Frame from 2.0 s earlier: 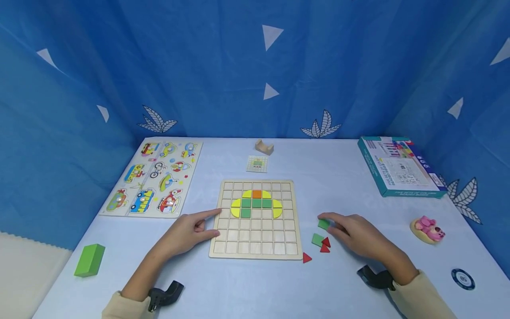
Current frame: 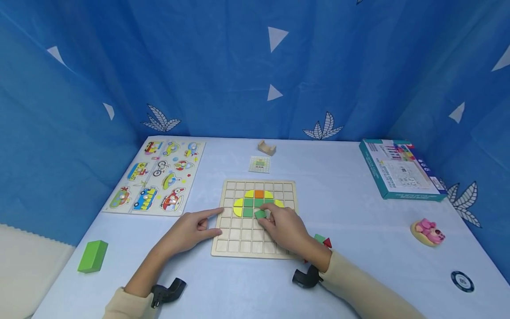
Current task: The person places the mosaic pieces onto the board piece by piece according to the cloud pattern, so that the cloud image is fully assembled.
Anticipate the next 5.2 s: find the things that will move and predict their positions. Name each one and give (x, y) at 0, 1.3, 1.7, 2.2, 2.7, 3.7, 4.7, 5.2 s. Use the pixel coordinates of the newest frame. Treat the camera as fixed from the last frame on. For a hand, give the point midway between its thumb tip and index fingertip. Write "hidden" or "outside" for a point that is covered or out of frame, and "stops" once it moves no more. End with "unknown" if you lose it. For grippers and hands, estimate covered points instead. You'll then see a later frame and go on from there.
green square mosaic tile: (320, 237) (320, 237) (320, 237) (320, 237) (319, 238) (320, 234) (291, 221) (269, 214)
right hand: (258, 217) (265, 212) (294, 226) (315, 244) (319, 242) (321, 239) (290, 226) (271, 219)

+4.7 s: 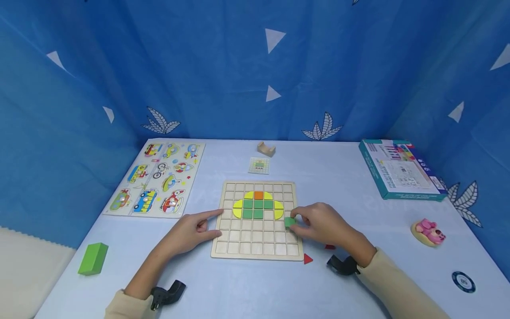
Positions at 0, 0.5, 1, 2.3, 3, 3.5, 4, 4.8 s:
green square mosaic tile: (290, 222) (268, 215) stops
red triangle mosaic tile: (308, 259) (308, 259) (308, 259) (308, 259) (308, 259) (307, 258) (305, 254) (252, 226)
right hand: (290, 227) (270, 220) (269, 218) (305, 247) (307, 262) (304, 263) (301, 260) (249, 230)

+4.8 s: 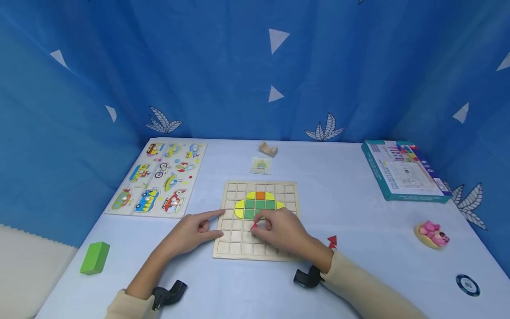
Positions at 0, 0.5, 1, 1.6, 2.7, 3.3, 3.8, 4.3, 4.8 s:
red triangle mosaic tile: (333, 239) (333, 239) (333, 239) (333, 239) (333, 239) (334, 234) (324, 234) (290, 235) (266, 225)
right hand: (251, 231) (244, 229) (244, 229) (267, 218) (336, 244) (337, 239) (326, 239) (290, 242) (264, 233)

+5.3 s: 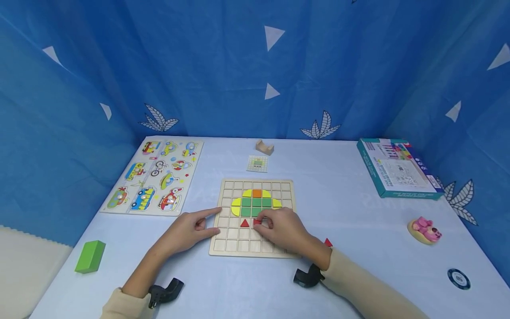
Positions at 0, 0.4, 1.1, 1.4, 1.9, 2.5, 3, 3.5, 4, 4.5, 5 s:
red triangle mosaic tile: (328, 243) (328, 243) (328, 243) (328, 243) (328, 243) (328, 243) (327, 244) (326, 243) (315, 239) (298, 234) (277, 227)
right hand: (255, 228) (254, 228) (257, 234) (269, 235) (309, 243) (329, 244) (328, 248) (326, 248) (315, 245) (298, 239) (277, 232)

